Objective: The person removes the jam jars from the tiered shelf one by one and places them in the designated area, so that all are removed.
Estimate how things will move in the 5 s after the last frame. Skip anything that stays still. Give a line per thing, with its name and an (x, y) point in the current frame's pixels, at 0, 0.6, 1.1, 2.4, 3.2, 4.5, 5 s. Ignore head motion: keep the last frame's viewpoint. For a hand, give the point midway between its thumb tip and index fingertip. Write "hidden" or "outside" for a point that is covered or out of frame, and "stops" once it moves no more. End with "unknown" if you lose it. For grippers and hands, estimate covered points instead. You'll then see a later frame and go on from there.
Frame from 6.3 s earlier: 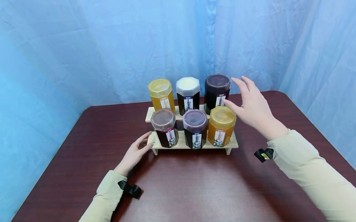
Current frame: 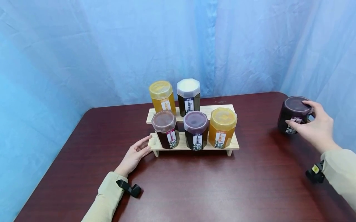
right hand: (298, 110) (298, 111) (303, 111) (303, 111) (308, 110) (289, 115) (272, 119)

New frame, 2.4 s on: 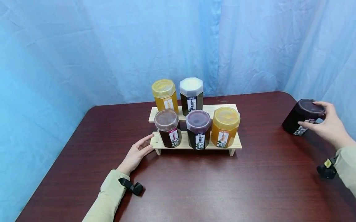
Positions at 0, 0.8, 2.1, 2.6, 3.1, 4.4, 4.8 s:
right hand: (308, 112) (313, 110) (294, 116) (276, 119) (260, 112) (214, 92) (201, 87)

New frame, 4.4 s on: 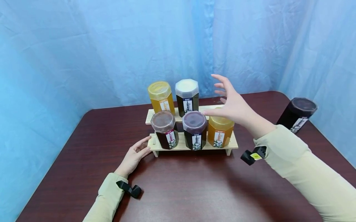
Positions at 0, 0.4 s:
right hand: (210, 93) (197, 88)

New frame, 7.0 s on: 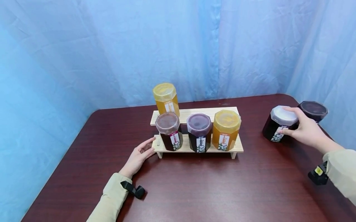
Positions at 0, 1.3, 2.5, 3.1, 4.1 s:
right hand: (282, 119) (284, 117) (289, 118) (278, 123) (241, 93)

